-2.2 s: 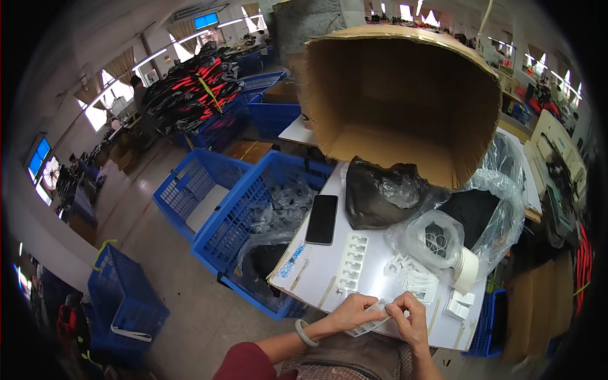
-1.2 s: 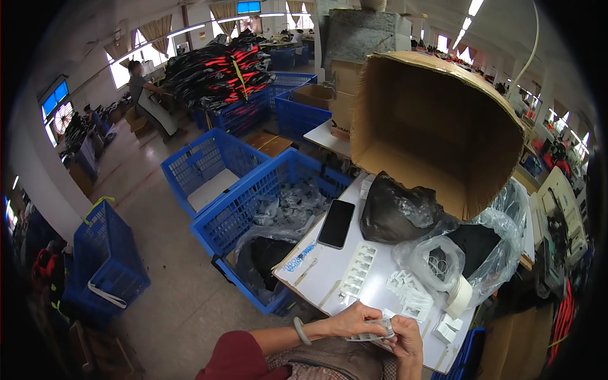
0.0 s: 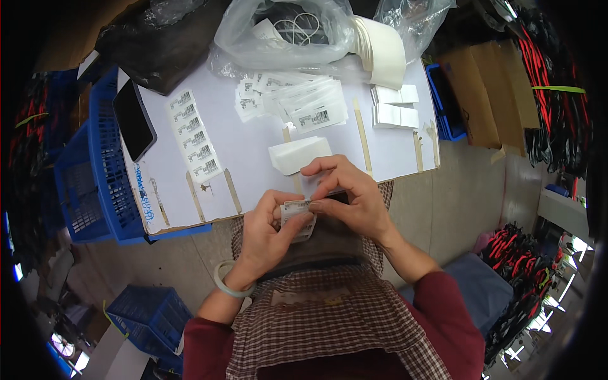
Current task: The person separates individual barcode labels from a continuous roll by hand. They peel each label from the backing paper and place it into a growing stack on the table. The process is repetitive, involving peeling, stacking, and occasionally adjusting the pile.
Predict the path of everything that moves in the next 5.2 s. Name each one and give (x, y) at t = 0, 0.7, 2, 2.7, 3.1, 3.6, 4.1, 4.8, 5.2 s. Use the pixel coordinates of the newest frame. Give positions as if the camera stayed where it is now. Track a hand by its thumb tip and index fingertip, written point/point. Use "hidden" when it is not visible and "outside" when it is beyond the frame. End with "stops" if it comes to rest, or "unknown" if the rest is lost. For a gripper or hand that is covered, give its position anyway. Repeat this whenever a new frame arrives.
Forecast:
barcode label backing strip: (298, 222) (263, 211) (263, 183) (250, 217) (264, 210) (269, 204) (249, 166) (279, 204) (260, 208)
barcode label: (295, 205) (301, 162) (312, 120) (312, 120) (312, 120) (312, 120) hidden hidden hidden
barcode label: hidden hidden (270, 147) (317, 154) (302, 161) (303, 159) (308, 121) (297, 117) (297, 117)
barcode label: hidden hidden hidden hidden hidden hidden hidden (273, 176) (306, 160)
left hand: (308, 216)/(299, 199) (284, 163)/(273, 180) (280, 159)/(289, 137) (261, 191)/(265, 184) (286, 163)/(273, 179) (295, 153)/(277, 170) (288, 123)/(275, 140) (279, 185)/(280, 171) (272, 171)/(270, 174)
right hand: (316, 207)/(319, 193) (313, 155)/(319, 155) (292, 163)/(292, 146) (331, 152)/(335, 148) (315, 154)/(321, 153) (311, 152)/(317, 149) (320, 122)/(335, 118) (292, 177)/(295, 165) (316, 156)/(323, 156)

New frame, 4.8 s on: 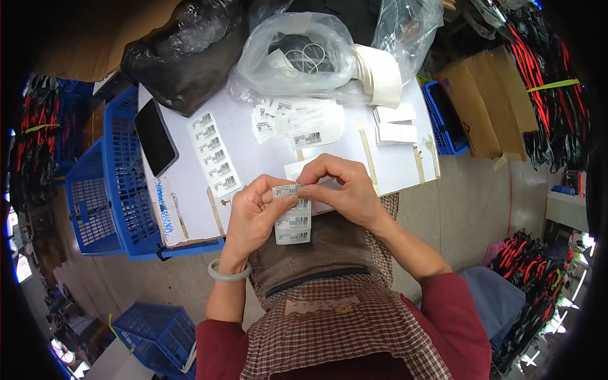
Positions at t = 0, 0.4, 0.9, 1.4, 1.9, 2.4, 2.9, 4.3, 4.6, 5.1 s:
barcode label backing strip: (293, 217) (275, 222) (278, 218) (271, 196) (283, 188) (296, 213) (281, 212) (278, 181) (287, 170) (286, 169)
barcode label: (287, 191) (316, 177) (311, 177) (309, 144) (312, 138) (312, 138) (312, 138) hidden hidden hidden
barcode label: hidden hidden hidden hidden (288, 169) (287, 192) (312, 178) (315, 138) stops
left hand: (292, 199)/(292, 187) (285, 188)/(283, 192) (294, 179)/(284, 192) (294, 151)/(281, 171) (285, 159)/(295, 148) (292, 200)/(289, 199) (295, 182)/(285, 192) (298, 145)/(280, 162) (308, 136)/(290, 153) (303, 133)/(288, 151)
right hand: (304, 192)/(306, 181) (325, 173)/(331, 173) (320, 170)/(327, 172) (318, 142)/(327, 142) (301, 178)/(304, 165) (307, 188)/(309, 181) (324, 172)/(330, 172) (342, 151)/(349, 140) (339, 152)/(349, 144) (351, 157)/(357, 157)

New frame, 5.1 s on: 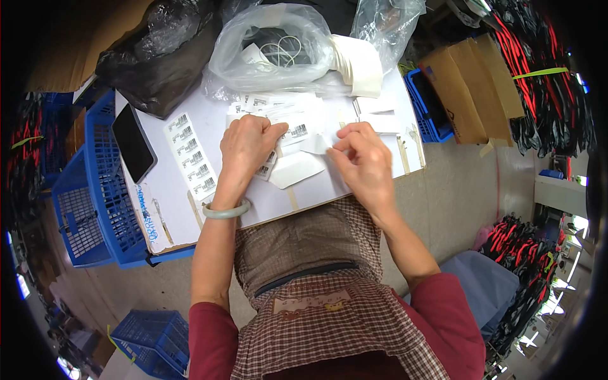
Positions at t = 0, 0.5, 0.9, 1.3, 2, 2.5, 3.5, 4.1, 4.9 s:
barcode label backing strip: (267, 166) (257, 165) (262, 193) (263, 236) (232, 165) (226, 168) (228, 169) stops
barcode label: hidden hidden (266, 181) (329, 161) (265, 154) (304, 130) (272, 144) (273, 146) (291, 173)
blank white tag: (315, 144) (297, 166) hidden hidden hidden hidden hidden hidden hidden
left hand: (283, 129)/(268, 148) (272, 122)/(265, 144) (258, 178)/(264, 161) (272, 234)/(261, 228) (288, 189)/(269, 180) (287, 192)/(267, 181) (287, 188)/(269, 181) (278, 185)/(265, 183) (273, 179)/(264, 189)
right hand: (333, 151)/(340, 151) (316, 173)/(323, 164) (272, 190)/(270, 173) (326, 194)/(325, 174) (307, 174)/(280, 152) (335, 176)/(323, 133) (314, 179)/(288, 145) (313, 180)/(288, 148) (303, 168)/(306, 171)

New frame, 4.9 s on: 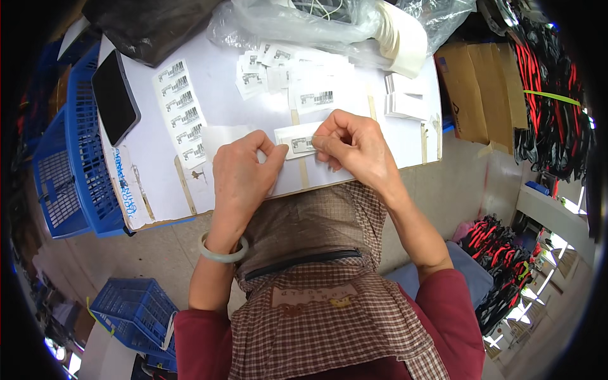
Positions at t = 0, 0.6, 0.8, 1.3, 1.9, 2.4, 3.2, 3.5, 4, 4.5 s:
barcode label backing strip: (226, 137) (224, 138) (224, 136) (216, 102) (277, 137) (256, 199) (202, 172) (213, 136) (284, 80) (446, 121)
barcode label: (303, 144) (304, 146) (303, 146) (311, 107) (310, 104) (310, 101) (310, 101) (310, 101) hidden hidden
barcode label: hidden hidden hidden hidden (286, 138) (349, 142) (308, 142) (315, 129) (323, 112) (332, 94)
left hand: (280, 148)/(267, 159) (286, 145)/(270, 158) (288, 142)/(270, 157) (283, 113)/(260, 134) (275, 117)/(286, 112) (266, 190)/(263, 188) (290, 143)/(275, 168) (294, 132)/(274, 152) (316, 130)/(309, 121) (206, 132)/(166, 119)
right hand: (318, 140)/(320, 144) (322, 139)/(321, 144) (322, 140)/(320, 144) (320, 108)/(328, 112) (294, 146)/(294, 124) (359, 153)/(364, 150) (325, 138)/(330, 140) (334, 119)/(341, 122) (337, 95)/(335, 105) (424, 47)/(432, 38)

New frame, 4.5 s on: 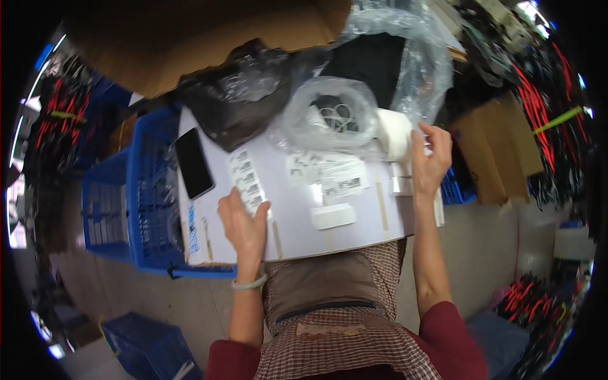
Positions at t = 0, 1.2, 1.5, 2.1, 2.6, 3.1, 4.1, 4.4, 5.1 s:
barcode label backing strip: (248, 182) (305, 254) (323, 267) (329, 266) (324, 266) (298, 255) (305, 215) (310, 222) (309, 249)
barcode label: hidden (309, 238) (329, 255) (334, 258) (328, 252) (334, 221) (335, 188) (337, 187) (342, 185)
left hand: (262, 207)/(234, 192) (299, 240)/(299, 243) (322, 251)/(317, 254) (328, 261)/(324, 262) (329, 259)/(325, 246) (310, 229)/(304, 237) (327, 188)/(311, 197) (319, 193)/(322, 192) (312, 231)/(306, 228)
right hand: (412, 136)/(416, 126) (320, 233)/(323, 227) (326, 237)/(331, 239) (333, 247)/(334, 258) (343, 247)/(345, 241) (344, 218)/(348, 220) (343, 181)/(357, 176) (325, 209)/(330, 199) (331, 221)/(335, 215)

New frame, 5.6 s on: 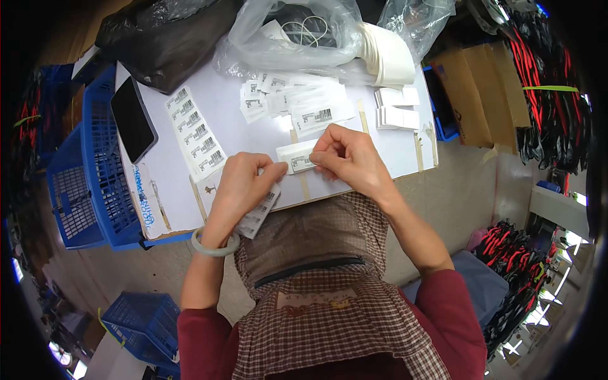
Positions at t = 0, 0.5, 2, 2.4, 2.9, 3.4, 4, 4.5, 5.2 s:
barcode label backing strip: (257, 213) (274, 204) (258, 166) (259, 164) (269, 196) (295, 242) (271, 220) (263, 248) (266, 209)
barcode label: (303, 162) (306, 161) (316, 122) stops
barcode label: hidden hidden hidden hidden (270, 181) (304, 184) (340, 178) (308, 226) (349, 105)
blank white tag: hidden hidden (346, 150) (309, 154) stops
left hand: (280, 169)/(274, 181) (295, 160)/(279, 174) (294, 127)/(276, 139) (294, 126)/(276, 138) (271, 143)/(282, 160) (292, 220)/(286, 212) (285, 214)/(282, 217) (278, 234)/(273, 232) (287, 163)/(272, 179)
right hand: (316, 156)/(321, 157) (315, 153)/(320, 153) (346, 154)/(349, 157) (325, 163)/(331, 166) (301, 173)/(313, 162) (318, 208)/(323, 202) (343, 213)/(347, 188) (326, 227)/(320, 210) (329, 158)/(353, 119)

